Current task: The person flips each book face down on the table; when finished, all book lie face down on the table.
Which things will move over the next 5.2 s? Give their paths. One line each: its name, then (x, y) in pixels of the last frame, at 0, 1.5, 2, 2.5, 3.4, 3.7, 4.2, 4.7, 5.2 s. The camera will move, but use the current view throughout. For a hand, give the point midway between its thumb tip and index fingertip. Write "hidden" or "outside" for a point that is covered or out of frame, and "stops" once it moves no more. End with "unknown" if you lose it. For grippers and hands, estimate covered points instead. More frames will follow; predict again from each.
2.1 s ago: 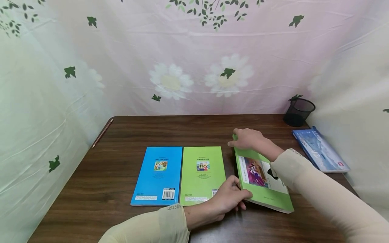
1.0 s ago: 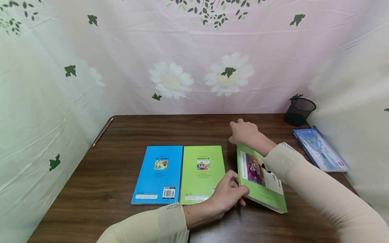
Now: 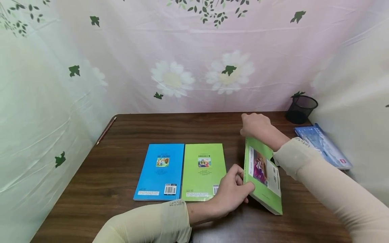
large light green book: (263, 172) (282, 169) (284, 166) (281, 159) (278, 158) (278, 159) (274, 160) (271, 161) (268, 162)
left hand: (253, 185) (257, 179) (258, 180) (257, 176) (254, 186) (252, 185) (249, 182) (246, 182) (245, 183)
right hand: (247, 124) (270, 118) (286, 113) (301, 108) (304, 108) (301, 110) (296, 113) (289, 117) (285, 120)

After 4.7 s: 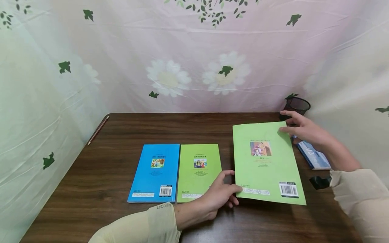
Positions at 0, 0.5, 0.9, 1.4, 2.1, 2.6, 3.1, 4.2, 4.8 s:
large light green book: (267, 162) (264, 163) (264, 164) (261, 166) (259, 168) (258, 168) (256, 171) (252, 173) (252, 173)
left hand: (243, 182) (242, 183) (241, 184) (241, 187) (240, 187) (239, 187) (238, 189) (237, 192) (237, 193)
right hand: (284, 119) (280, 122) (279, 123) (274, 127) (271, 130) (268, 132) (266, 134) (261, 140) (261, 139)

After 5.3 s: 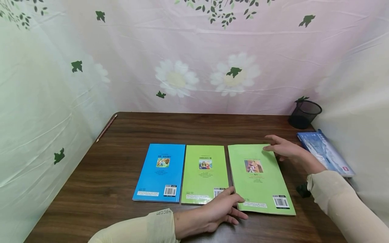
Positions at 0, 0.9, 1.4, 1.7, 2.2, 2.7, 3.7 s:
left hand: (242, 196) (241, 194) (251, 208) (254, 217) stops

